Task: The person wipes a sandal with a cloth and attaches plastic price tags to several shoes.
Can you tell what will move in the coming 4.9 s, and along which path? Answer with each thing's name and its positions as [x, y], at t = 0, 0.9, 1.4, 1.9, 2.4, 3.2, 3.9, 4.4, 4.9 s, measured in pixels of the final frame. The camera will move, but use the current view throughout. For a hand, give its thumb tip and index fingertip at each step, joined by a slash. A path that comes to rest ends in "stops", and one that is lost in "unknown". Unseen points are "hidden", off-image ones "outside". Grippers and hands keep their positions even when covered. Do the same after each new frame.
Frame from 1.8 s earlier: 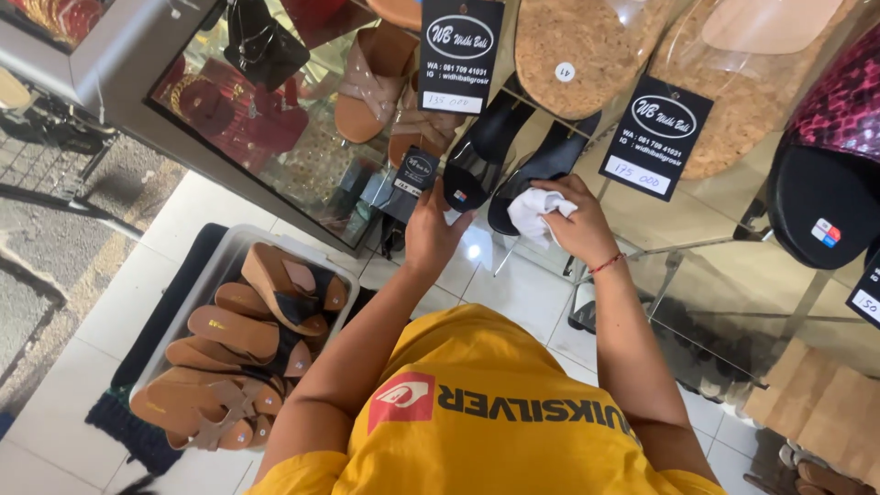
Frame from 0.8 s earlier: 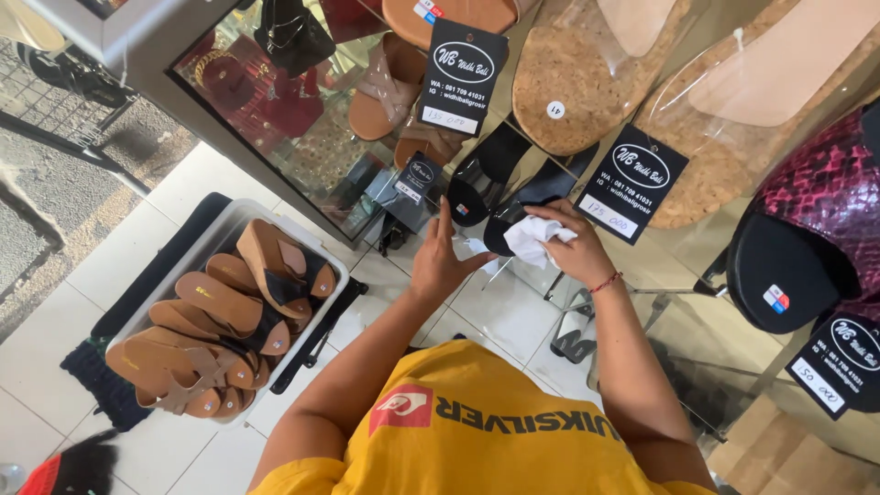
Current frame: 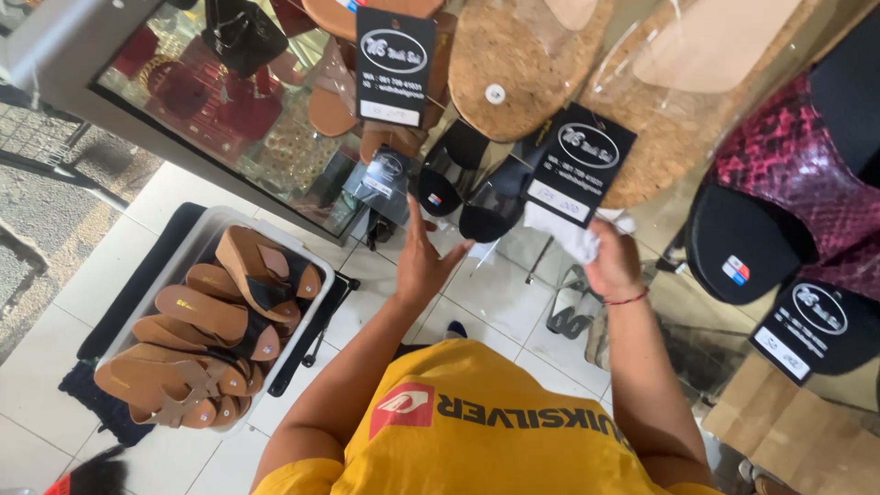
black sandal with clear strap: [500, 197] [495, 180] [488, 166] stops
thin plastic tag fastener: hidden hidden hidden hidden outside [221, 60] [291, 115] [267, 206] [288, 163]
left hand: [469, 247]/[402, 196] [365, 258]/[312, 231] [33, 94]/[2, 68] outside outside outside/[37, 38] [231, 225]/[238, 217] [269, 221]/[275, 216] [260, 257]/[269, 251]
right hand: [592, 223]/[582, 211] [454, 254]/[445, 239] [142, 23]/[119, 0] outside outside [217, 55]/[227, 53] [283, 133]/[288, 100] [274, 208]/[270, 203] [284, 159]/[285, 159]

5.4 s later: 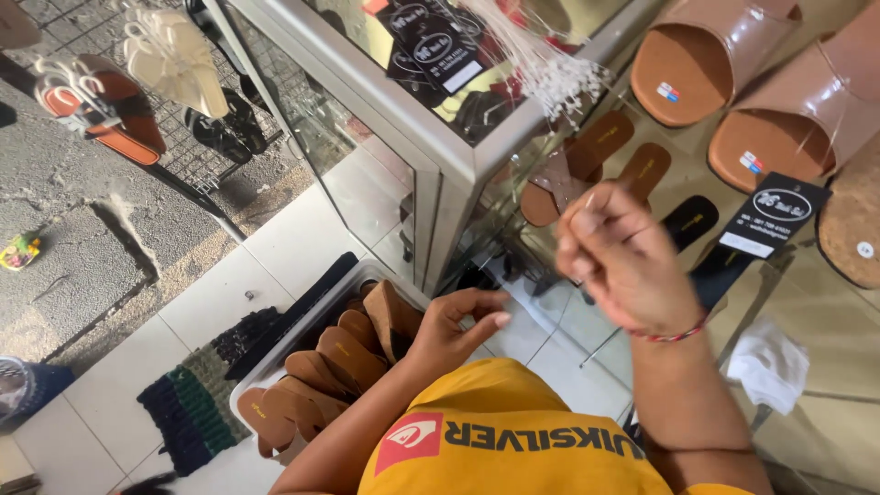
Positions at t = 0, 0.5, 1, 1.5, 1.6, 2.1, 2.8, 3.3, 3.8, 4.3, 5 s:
thin plastic tag fastener: [582, 214] hidden hidden hidden hidden hidden [734, 431] [742, 449] [750, 448] [712, 409] [770, 441]
black price tag with white label: [441, 56] [451, 46] [470, 26] [546, 264] [560, 293] [651, 366] [756, 447] [769, 464] [768, 464] [726, 430] [747, 438]
left hand: [504, 319]/[504, 305] [489, 287]/[492, 274] [489, 279]/[494, 269] [501, 294]/[519, 286] [524, 302]/[534, 288] [634, 353]/[614, 367] [750, 453]/[754, 433] [755, 454]/[758, 448] [750, 449]/[747, 447] [716, 406]/[700, 406] [740, 419]/[724, 410]
right hand: [587, 218]/[584, 225] [453, 72]/[493, 45] [487, 25]/[514, 40] [567, 279]/[588, 282] [579, 302]/[593, 309] [675, 377]/[661, 384] [742, 437]/[727, 437] [753, 458]/[739, 451] [755, 458]/[754, 451] [779, 478]/[786, 477] [808, 481]/[817, 463]

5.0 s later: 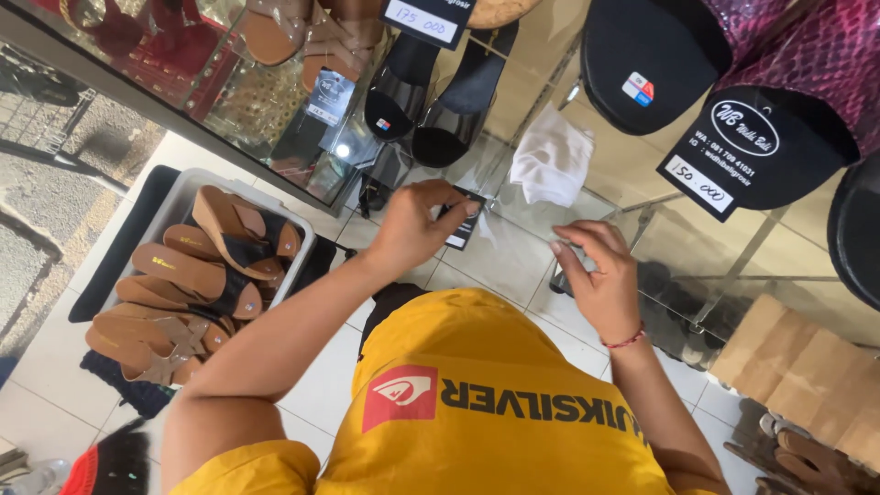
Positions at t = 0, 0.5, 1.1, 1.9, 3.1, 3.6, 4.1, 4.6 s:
thin plastic tag fastener: [509, 221] [495, 231] [484, 224] [484, 221] [438, 179] [441, 141] [437, 136] [450, 128]
black price tag with white label: [461, 220] [481, 232] [468, 210] [478, 223] [418, 227] [422, 193] [429, 182] [430, 176]
left hand: [472, 207]/[464, 205] [490, 222]/[487, 218] [472, 210]/[451, 173] [478, 225]/[481, 214] [425, 204]/[426, 203] [427, 169]/[428, 167] [432, 157]/[432, 157] [431, 157]/[443, 152]
right hand: [553, 250]/[557, 231] [505, 248]/[506, 240] [504, 237]/[498, 235] [493, 229]/[496, 222] [451, 156]/[456, 153] [458, 110]/[459, 100] [454, 128]/[450, 119] [461, 110]/[466, 103]

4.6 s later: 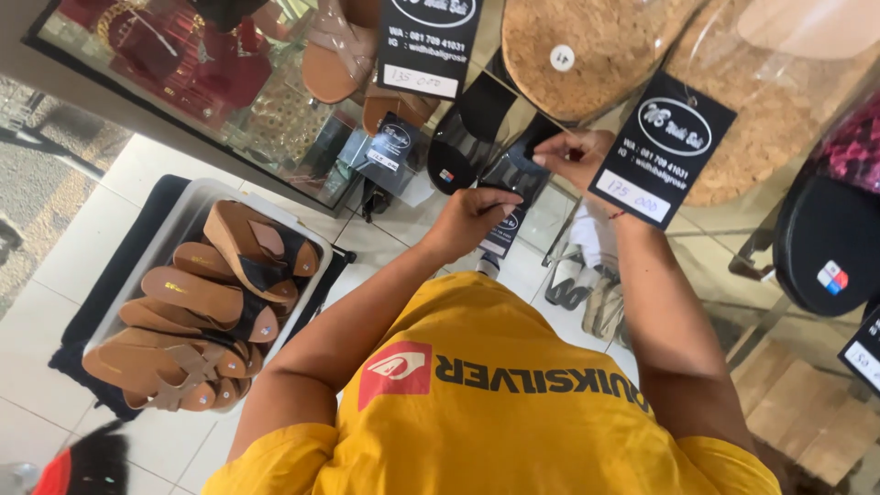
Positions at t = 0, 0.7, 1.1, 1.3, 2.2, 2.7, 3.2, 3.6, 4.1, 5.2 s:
thin plastic tag fastener: [525, 180] [533, 193] [528, 165] [526, 160] [517, 163] [516, 169] [517, 164] [517, 164] [512, 159] [514, 153]
black price tag with white label: [503, 228] [504, 232] [512, 209] [508, 206] [504, 200] stops
left hand: [506, 210]/[518, 204] [514, 223]/[519, 211] [509, 180]/[509, 165] [506, 164]/[514, 144] [508, 163]/[511, 150] [508, 169]/[511, 155] [511, 169]/[512, 155] [509, 171]/[513, 154] [505, 165]/[512, 146] [508, 154]/[513, 140]
right hand: [539, 162]/[541, 153] [547, 155]/[567, 142] [554, 154]/[568, 143] [548, 160]/[551, 150] [524, 169]/[528, 160] [519, 171]/[525, 158] [519, 166]/[527, 155] [520, 165]/[526, 157] [520, 160]/[522, 158] [518, 150]/[518, 147]

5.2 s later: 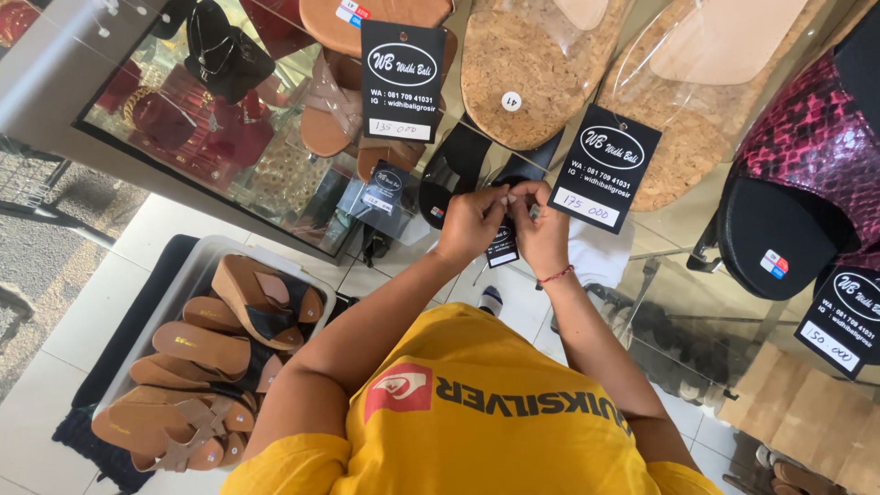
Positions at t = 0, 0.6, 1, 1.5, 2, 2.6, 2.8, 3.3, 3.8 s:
white cloth: [600, 253] [600, 253] [571, 259] [601, 268] [624, 388] outside outside outside [386, 435]
black price tag with white label: [500, 245] [494, 241] [499, 270] stops
left hand: [503, 199]/[507, 186] [496, 189]/[500, 161] [488, 194]/[489, 170] [550, 273]/[545, 253] [577, 351]/[594, 343] [562, 442]/[567, 423] [534, 444]/[540, 428] [472, 439]/[487, 416] [408, 390]/[420, 367]
right hand: [513, 195]/[513, 192] [510, 184]/[513, 178] [598, 222]/[614, 212] [602, 261]/[618, 257] [627, 391]/[642, 371] [610, 454]/[594, 436] [602, 422]/[591, 414] outside/[471, 472] [434, 416]/[420, 385]

